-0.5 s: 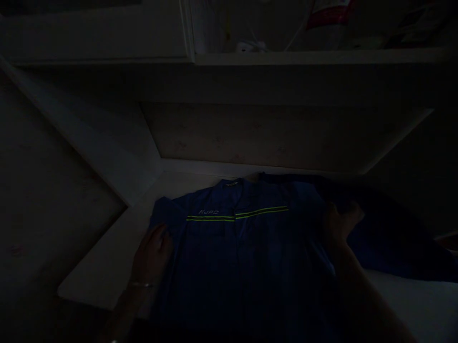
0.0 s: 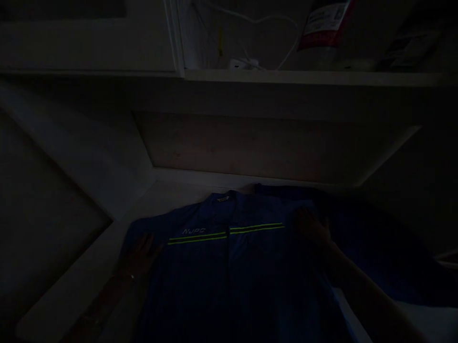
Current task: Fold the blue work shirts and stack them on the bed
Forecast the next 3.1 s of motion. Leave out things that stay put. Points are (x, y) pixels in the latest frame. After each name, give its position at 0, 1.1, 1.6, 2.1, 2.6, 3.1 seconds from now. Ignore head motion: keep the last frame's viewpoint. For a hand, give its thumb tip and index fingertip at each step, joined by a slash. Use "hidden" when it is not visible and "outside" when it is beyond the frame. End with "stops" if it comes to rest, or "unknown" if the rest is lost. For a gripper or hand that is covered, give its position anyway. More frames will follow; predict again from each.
lighter blue work shirt with thin yellow stripes: (233, 276) (228, 263) (228, 268) (227, 267) (235, 271) (239, 269)
left hand: (153, 256)/(156, 245) (211, 204)/(210, 197) (135, 240)/(131, 248) (162, 216)/(159, 215) (199, 226)/(196, 217) (199, 228)/(196, 218)
right hand: (300, 221)/(296, 214) (255, 230)/(251, 221) (256, 229)/(253, 222) (257, 228)/(253, 222) (293, 214)/(291, 211) (307, 212)/(311, 214)

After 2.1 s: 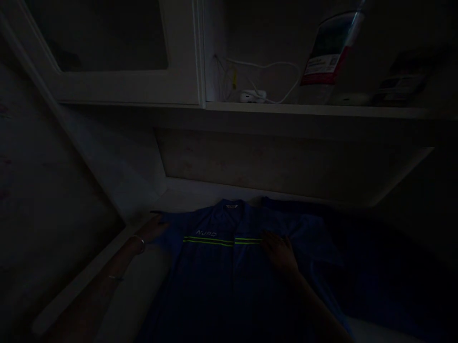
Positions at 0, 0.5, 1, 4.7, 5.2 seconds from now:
lighter blue work shirt with thin yellow stripes: (233, 281) (241, 287) (245, 286) (234, 274) (292, 269)
left hand: (173, 222)/(171, 222) (206, 236)/(204, 227) (206, 238)/(204, 228) (189, 265)/(184, 267) unknown
right hand: (264, 243)/(260, 236) (302, 231)/(300, 228) (317, 230)/(322, 232) (277, 247)/(274, 243) unknown

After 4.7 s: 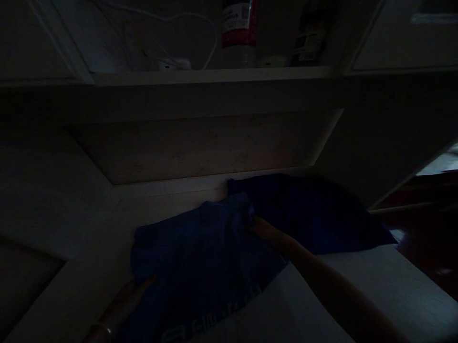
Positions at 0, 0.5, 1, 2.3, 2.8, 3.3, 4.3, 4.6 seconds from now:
lighter blue work shirt with thin yellow stripes: (204, 267) (260, 238) (298, 219) (290, 224) stops

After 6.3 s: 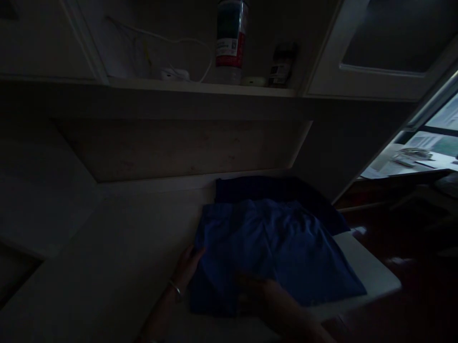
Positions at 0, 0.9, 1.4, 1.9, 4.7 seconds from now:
lighter blue work shirt with thin yellow stripes: (268, 255) (272, 284) (257, 279) (137, 259) (149, 243)
right hand: (254, 275)/(246, 257) (330, 266)/(328, 260) (274, 247)/(273, 251) (188, 188)/(191, 182) (226, 259)/(212, 264)

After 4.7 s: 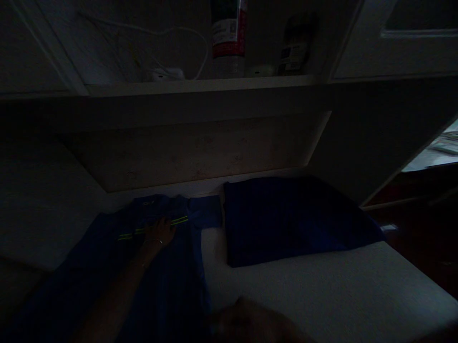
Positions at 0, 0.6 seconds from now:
left hand: (177, 225)/(174, 220) (236, 213)/(237, 216)
right hand: (237, 283)/(222, 286) (298, 213)/(294, 215)

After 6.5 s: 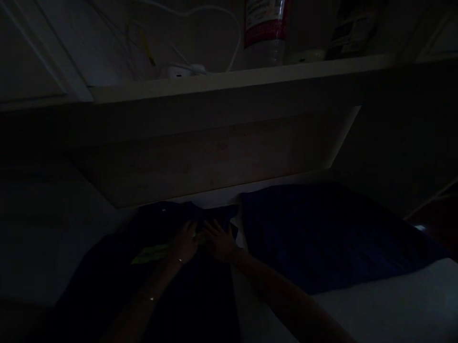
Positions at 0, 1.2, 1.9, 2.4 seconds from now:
navy work shirt with wide reflective stripes: (161, 276) outside stops
left hand: (193, 236)/(194, 224) outside (203, 258)/(199, 250) (213, 220)/(208, 212)
right hand: (204, 246)/(201, 230) (317, 286)/(304, 271) (297, 216)/(295, 209) (283, 200)/(283, 187)

